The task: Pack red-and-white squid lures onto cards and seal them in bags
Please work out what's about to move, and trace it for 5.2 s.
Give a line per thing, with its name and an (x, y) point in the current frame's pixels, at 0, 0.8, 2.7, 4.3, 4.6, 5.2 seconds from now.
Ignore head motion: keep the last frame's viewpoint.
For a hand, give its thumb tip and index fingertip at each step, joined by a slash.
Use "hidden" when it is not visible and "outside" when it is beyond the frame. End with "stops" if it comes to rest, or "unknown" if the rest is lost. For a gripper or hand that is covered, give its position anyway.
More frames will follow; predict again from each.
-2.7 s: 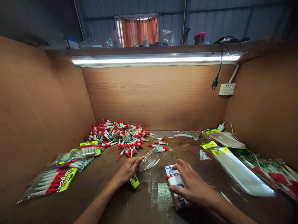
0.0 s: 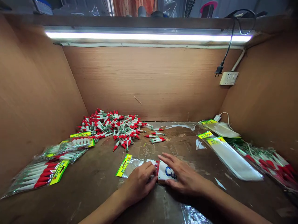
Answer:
white card sleeve with blue lettering: (165, 171) (162, 179) (165, 139) (176, 124) (180, 128) (187, 134)
clear bag with yellow header: (135, 167) (134, 171) (154, 154) (170, 186) (164, 175) (160, 157)
bunch of red-and-white squid lures: (157, 170) hidden hidden (168, 176) (160, 168) (159, 151)
left hand: (156, 177)/(157, 178) (162, 196)/(162, 163) (155, 143)/(157, 131) (150, 140)/(169, 140) (144, 135)/(157, 133) (161, 148)/(159, 142)
right hand: (169, 183)/(161, 158) (164, 193)/(157, 168) (176, 129)/(171, 115) (184, 117)/(178, 118) unknown

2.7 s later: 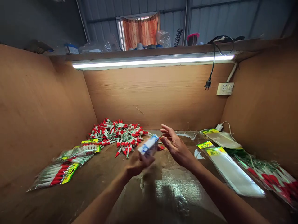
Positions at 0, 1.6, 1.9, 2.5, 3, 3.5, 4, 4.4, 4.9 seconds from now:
white card sleeve with blue lettering: (149, 146) (166, 134) (171, 137) (179, 143) stops
clear bag with yellow header: (143, 159) (159, 191) (156, 182) (155, 164) (153, 163) (154, 161) (157, 163) (155, 168) (155, 174)
bunch of red-and-white squid lures: hidden (158, 182) (154, 175) (154, 159) (154, 158) (154, 156) (157, 160) (155, 165) (155, 171)
left hand: (144, 150)/(149, 140) (144, 147)/(163, 149) (141, 144)/(153, 142) (155, 156)/(155, 151) (156, 158)/(156, 157) (158, 158)/(156, 156) (159, 157)/(159, 153) (155, 151)/(157, 153) (156, 152)/(159, 153)
right hand: (163, 138)/(163, 126) (174, 128)/(170, 128) unknown

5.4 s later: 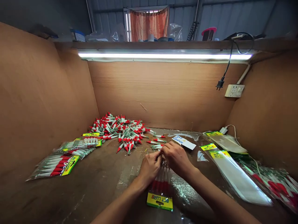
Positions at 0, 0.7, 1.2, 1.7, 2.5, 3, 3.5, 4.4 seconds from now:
clear bag with yellow header: (161, 184) (163, 189) (161, 183) (162, 169) (174, 195) (169, 191) (170, 197) (168, 202)
bunch of red-and-white squid lures: (161, 180) (164, 184) (162, 179) (161, 165) (173, 190) (168, 186) (170, 192) (169, 195)
left hand: (163, 157)/(165, 161) (165, 159)/(169, 162) (165, 153)/(167, 153) (155, 146)/(158, 145) (171, 166)/(170, 169) (168, 164)/(168, 166) (170, 184)/(172, 172) (166, 182)/(166, 166)
right hand: (164, 152)/(164, 155) (166, 151)/(166, 153) (167, 143)/(167, 146) (240, 117)/(233, 123) (177, 169)/(175, 169) (175, 171)/(172, 167) (176, 173)/(174, 173) (182, 181)/(180, 184)

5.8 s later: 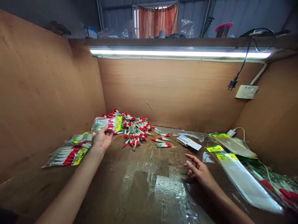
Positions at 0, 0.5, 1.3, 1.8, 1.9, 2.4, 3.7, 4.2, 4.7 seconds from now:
white card sleeve with blue lettering: (189, 142) (182, 136) (152, 169) (153, 161) (153, 161) (154, 162) (153, 162) (154, 164) (156, 165)
clear bag with yellow header: (108, 124) (102, 132) stops
bunch of red-and-white squid lures: (107, 124) (101, 134) stops
red-and-white squid lure: (164, 146) (164, 146) (161, 145) (166, 157) (164, 159) (156, 168) (157, 167) (157, 169) (159, 171)
red-and-white squid lure: (162, 144) (162, 144) (162, 144) (162, 144) (162, 144) (161, 144) (160, 165) (161, 167) (162, 168)
red-and-white squid lure: (157, 141) (157, 141) (157, 141) (157, 141) (157, 141) (157, 141) (156, 140) (163, 138) (165, 160)
left hand: (112, 127)/(112, 124) (145, 154)/(145, 138) (144, 178)/(152, 156) (146, 173)/(151, 149) (147, 173)/(151, 149) (147, 173)/(150, 148) (147, 174)/(150, 148) (147, 176)/(151, 148) (148, 176)/(152, 149)
right hand: (187, 161)/(185, 156) (189, 141)/(186, 139) (165, 146)/(167, 149) (171, 158)/(171, 160) (168, 160)/(169, 162) (163, 148)/(162, 149) (157, 141)/(156, 140) (166, 137)/(164, 133) (166, 161)/(166, 160)

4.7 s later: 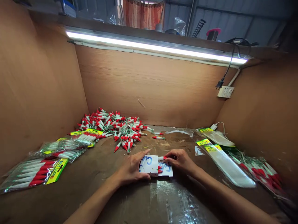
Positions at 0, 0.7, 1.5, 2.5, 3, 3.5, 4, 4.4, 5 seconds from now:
white card sleeve with blue lettering: (156, 166) (154, 166) (155, 166) (156, 162) (157, 164) (159, 171) (161, 171) (169, 175) (157, 173)
clear bag with yellow header: hidden hidden hidden hidden hidden hidden (222, 156) (192, 142) (140, 145)
red-and-white squid lure: (159, 172) (158, 171) (159, 171) (160, 169) (162, 171) (165, 179) (166, 179) hidden hidden
red-and-white squid lure: (160, 168) (158, 167) (160, 168) (160, 164) (162, 168) (166, 175) (167, 176) hidden hidden
red-and-white squid lure: (162, 159) (158, 163) (160, 164) (161, 160) (162, 164) (165, 171) (167, 172) hidden hidden
red-and-white squid lure: (158, 138) (160, 146) (162, 158) (161, 155) (162, 160) (165, 167) (166, 168) hidden hidden
red-and-white squid lure: (159, 133) (159, 133) (159, 133) (159, 131) (171, 155) (164, 163) (166, 165) hidden hidden
left hand: (149, 179)/(150, 150) (148, 179)/(149, 150) (149, 180)/(150, 150) (149, 176)/(151, 149) (151, 178)/(152, 150) (153, 183)/(156, 158) (152, 182)/(159, 163) (168, 178)/(171, 150) (140, 145)/(142, 145)
right hand: (166, 160)/(164, 159) (156, 134)/(153, 132) (167, 159)/(165, 158) (162, 132)/(161, 132) (177, 155)/(174, 155) (171, 162)/(164, 151) (217, 157)/(215, 158) (196, 153)/(190, 153) (165, 187)/(158, 161)

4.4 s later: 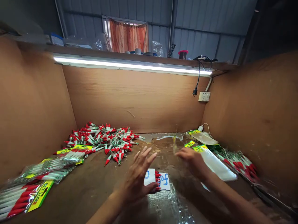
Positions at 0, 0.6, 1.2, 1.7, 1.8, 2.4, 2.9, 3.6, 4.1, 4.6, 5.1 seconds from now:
white card sleeve with blue lettering: (156, 180) (147, 181) (163, 169) (162, 165) (161, 159) (163, 161) (164, 166) (157, 170) (159, 171) (158, 171) (158, 168)
clear bag with yellow header: (178, 146) (130, 155) (130, 150) (132, 150) (132, 151) (136, 165) (133, 169) (131, 169) (130, 169) (131, 167) (131, 167)
left hand: (157, 184)/(157, 156) (129, 156)/(132, 155) (128, 156)/(131, 150) (130, 157)/(131, 148) (131, 158)/(132, 148) (139, 166)/(146, 158) (143, 179)/(148, 168) (148, 182)/(150, 168) (149, 177)/(149, 172) (150, 177)/(150, 173) (147, 171)/(146, 174)
right hand: (182, 156)/(178, 157) (155, 194)/(147, 168) (147, 203)/(147, 192) (167, 172)/(166, 158) (167, 167)/(164, 155) (171, 169)/(166, 157) (172, 173)/(167, 158) (166, 180)/(161, 161) (166, 180)/(161, 161) (165, 182)/(160, 160) (165, 178)/(161, 158)

